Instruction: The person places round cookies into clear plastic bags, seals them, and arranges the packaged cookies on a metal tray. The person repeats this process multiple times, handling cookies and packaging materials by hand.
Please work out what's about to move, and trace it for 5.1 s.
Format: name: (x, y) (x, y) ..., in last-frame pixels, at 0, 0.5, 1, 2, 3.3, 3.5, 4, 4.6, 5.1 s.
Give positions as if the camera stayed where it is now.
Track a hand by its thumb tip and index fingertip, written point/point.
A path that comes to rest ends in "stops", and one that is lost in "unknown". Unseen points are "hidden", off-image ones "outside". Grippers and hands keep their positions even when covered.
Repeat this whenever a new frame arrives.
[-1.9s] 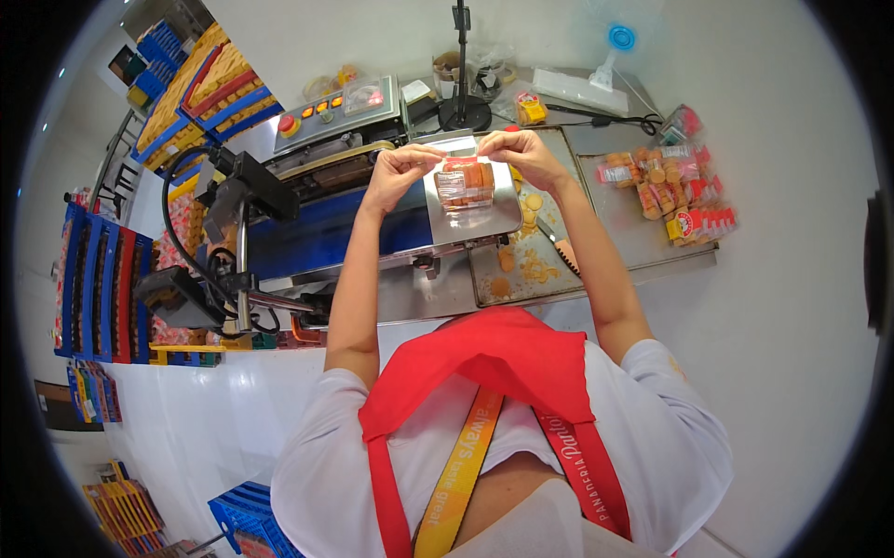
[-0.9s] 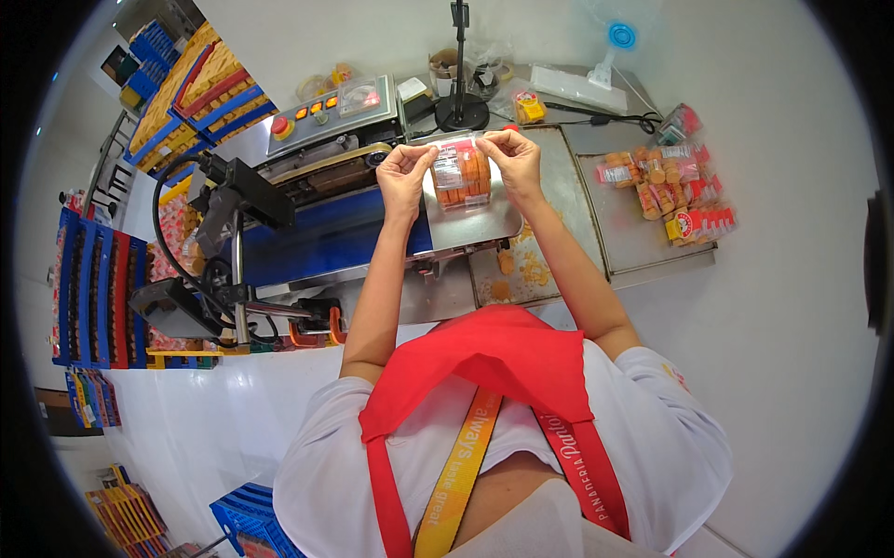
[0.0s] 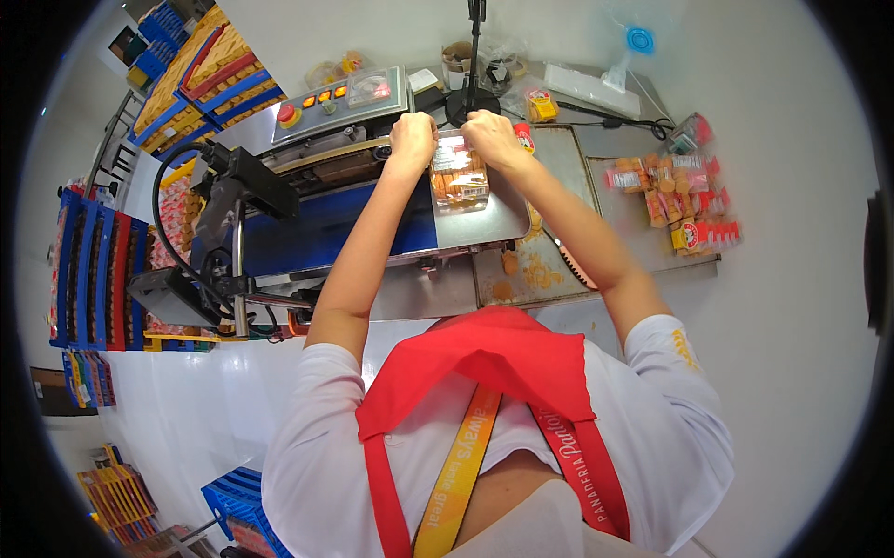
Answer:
clear bag of round cookies: (458, 179) (452, 183) (406, 183) (264, 246) (264, 246) (264, 246) (264, 246) hidden hidden
clear bag of round cookies: hidden hidden hidden (548, 129) (469, 155) (468, 150) (472, 152) (475, 171) (474, 170)
left hand: (431, 142)/(430, 136) (424, 156)/(428, 146) (389, 200)/(376, 173) (560, 160)/(535, 115) (448, 136)/(444, 136) (444, 138)/(440, 137) (444, 143)/(439, 142) (440, 151)/(448, 142) (443, 144)/(449, 137)
right hand: (468, 139)/(471, 135) (435, 155)/(440, 143) (438, 142)/(444, 141) (570, 107)/(567, 110) (485, 128)/(495, 129) (490, 129)/(497, 128) (492, 127)/(493, 129) (499, 132)/(501, 132) (494, 137)/(490, 138)

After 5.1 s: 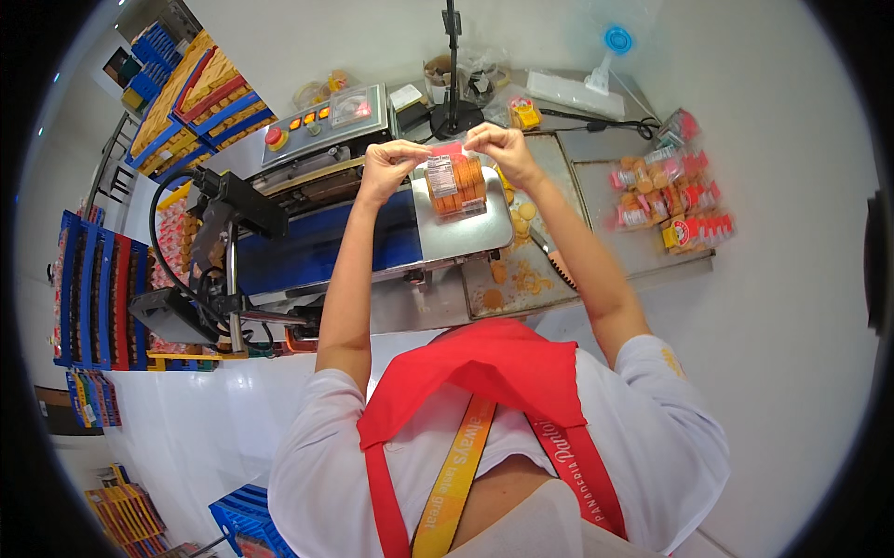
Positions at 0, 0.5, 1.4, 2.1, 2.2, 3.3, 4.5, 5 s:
clear bag of round cookies: (455, 183) (461, 194) (459, 196) (456, 201) (455, 198) (399, 202) (282, 239) (282, 239)
cookie bag with red and yellow logo: hidden hidden hidden hidden hidden hidden (510, 155) (467, 137)
left hand: (425, 159)/(430, 152) (431, 164)/(436, 156) (435, 166)/(432, 161) (428, 167)/(418, 161) (426, 165)/(417, 158) (401, 206)/(388, 184) (509, 160)/(492, 135) (446, 139)/(435, 123)
right hand: (474, 149)/(469, 150) (477, 155)/(472, 154) (472, 158)/(474, 159) (465, 159)/(473, 158) (463, 158)/(472, 155) (394, 184)/(396, 168) (531, 117)/(529, 122) (460, 177)/(485, 126)

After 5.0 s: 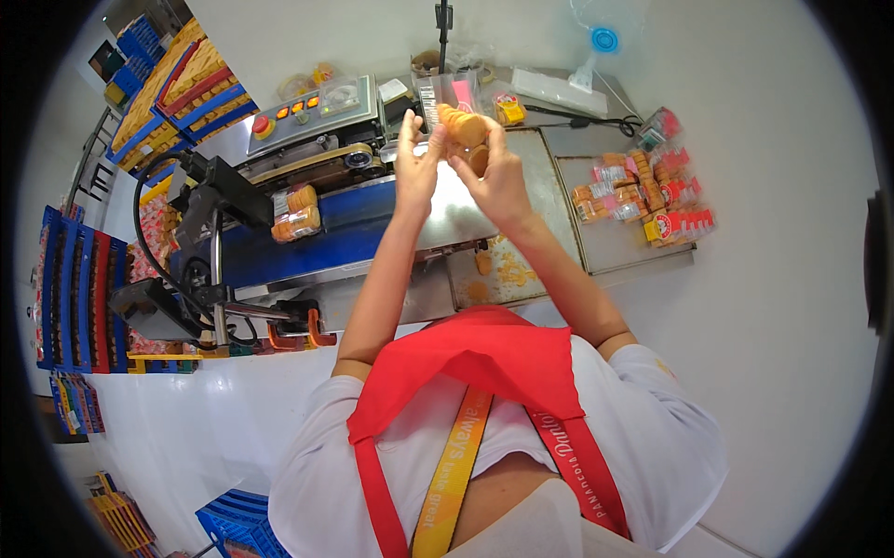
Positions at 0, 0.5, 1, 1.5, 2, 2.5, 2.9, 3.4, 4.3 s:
cookie bag with red and yellow logo: (460, 128) (431, 139) (443, 165) (441, 177) (441, 194) (432, 173) (430, 177) (433, 183) (464, 173)
left hand: (439, 129)/(426, 115) (424, 154)/(417, 127) (422, 156)/(414, 141) (418, 149)/(419, 148) (412, 165)/(403, 162) (403, 148)/(405, 145) (402, 151)/(404, 146) (412, 155)/(405, 144) (464, 178)/(442, 153)
right hand: (452, 167)/(478, 118) (451, 156)/(464, 126) (460, 155)/(464, 140) (463, 150)/(463, 150) (460, 158)/(463, 157) (440, 144)/(447, 139) (427, 157)/(443, 153) (445, 144)/(454, 135) (503, 148)/(487, 141)

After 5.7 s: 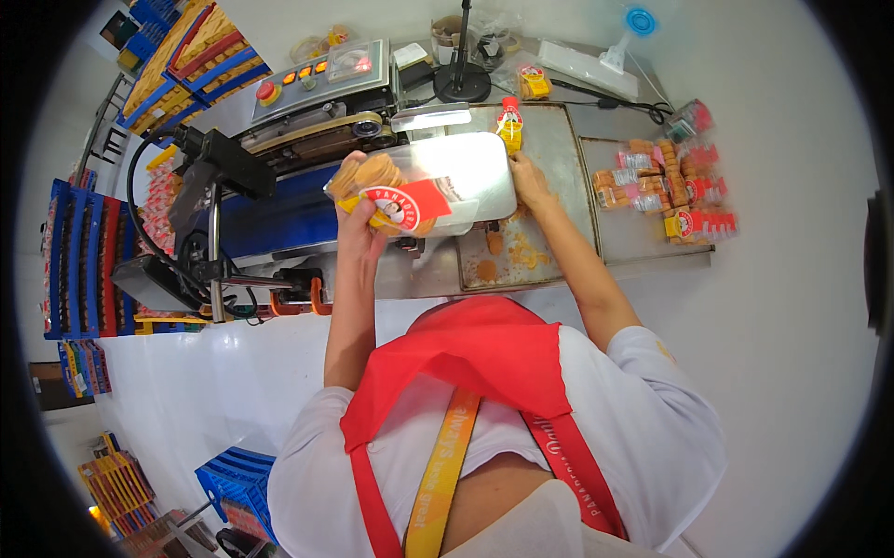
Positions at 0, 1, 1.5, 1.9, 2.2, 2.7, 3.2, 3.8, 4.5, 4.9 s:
cookie bag with red and yellow logo: (390, 199) (466, 290) (388, 279) (388, 322) (406, 302) (406, 276) (415, 271) (416, 289) (402, 494) (437, 528)
small yellow and red labeled packet: (510, 126) (510, 126) (510, 126) (497, 129) (519, 136) (614, 123) (604, 121) stops
knife with peach handle: (556, 236) (556, 236) (556, 236) (556, 236) (556, 236) (556, 236) (562, 223) (649, 239) stops
left hand: (367, 205)/(360, 156) (477, 301)/(414, 283) (360, 320)/(372, 282) (381, 336)/(341, 316) (402, 322)/(352, 313) (396, 300)/(352, 285) (406, 288)/(363, 272) (406, 311)/(365, 298) (396, 517)/(370, 488) (446, 526)/(414, 546)
right hand: (508, 172)/(508, 166) (541, 203)/(548, 197) (516, 125)/(536, 112) (499, 124)/(509, 126) (525, 120)/(524, 119) (616, 115)/(621, 116) (567, 232)/(561, 216) (610, 239)/(610, 224) (588, 232)/(590, 221) (583, 225)/(584, 218)

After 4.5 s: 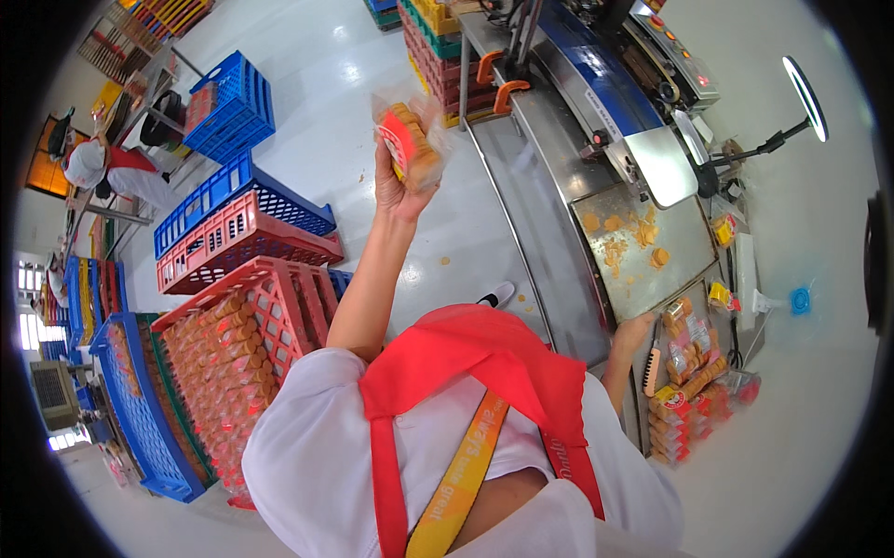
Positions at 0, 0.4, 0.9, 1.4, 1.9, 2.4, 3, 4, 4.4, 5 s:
cookie bag with red and yellow logo: (408, 142) (359, 192) (322, 214) (300, 231) (263, 233) (196, 268) (168, 206) (145, 96) (133, 106) (112, 136)
square metal tray: (644, 248) (644, 248) (612, 234) (599, 239) (527, 295) (407, 256) (370, 137) (266, 45) (236, 48) (213, 65)
small stack of loose round cookies: (659, 257) (659, 257) (622, 256) (609, 260) (545, 311) (430, 258) (387, 122) (259, 33) (229, 39) (200, 63)
left hand: (379, 135)/(407, 110) (363, 202)/(324, 171) (281, 214)/(282, 198) (260, 239)/(281, 214) (233, 243)/(246, 222) (178, 283)/(184, 265) (153, 225)/(156, 214) (145, 96)/(133, 112) (136, 103)/(125, 116) (113, 136)/(104, 145)
right hand: (636, 316)/(645, 314) (640, 308)/(644, 308) (585, 303)/(599, 307) (583, 299)/(586, 293) (532, 364)/(540, 351) (456, 320)/(461, 305) (423, 152)/(424, 145) (294, 24)/(295, 26) (257, 29)/(258, 31) (226, 48)/(228, 50)

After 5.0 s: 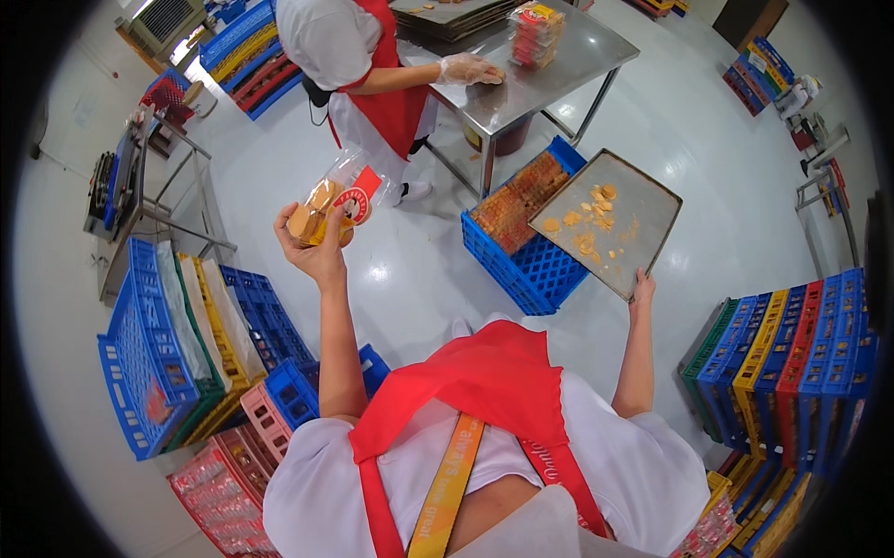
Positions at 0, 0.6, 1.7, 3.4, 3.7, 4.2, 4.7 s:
cookie bag with red and yellow logo: (337, 205) (354, 94) (425, 90) (444, 75) (442, 61) (418, 79) (459, 64)
square metal tray: (608, 222) (590, 139) hidden hidden hidden (524, 162) (562, 156)
left hand: (338, 208)/(298, 204) (354, 99)/(322, 92) (418, 84)/(398, 83) (444, 57)/(458, 53) (438, 46)/(455, 43) (403, 68)/(436, 54) (467, 46)/(483, 45)
right hand: (639, 267)/(636, 262) (614, 157)/(612, 157) (566, 107)/(562, 110) (547, 114)/(545, 119) (543, 115)/(542, 121) (547, 118)/(547, 125) (575, 190)/(575, 190)

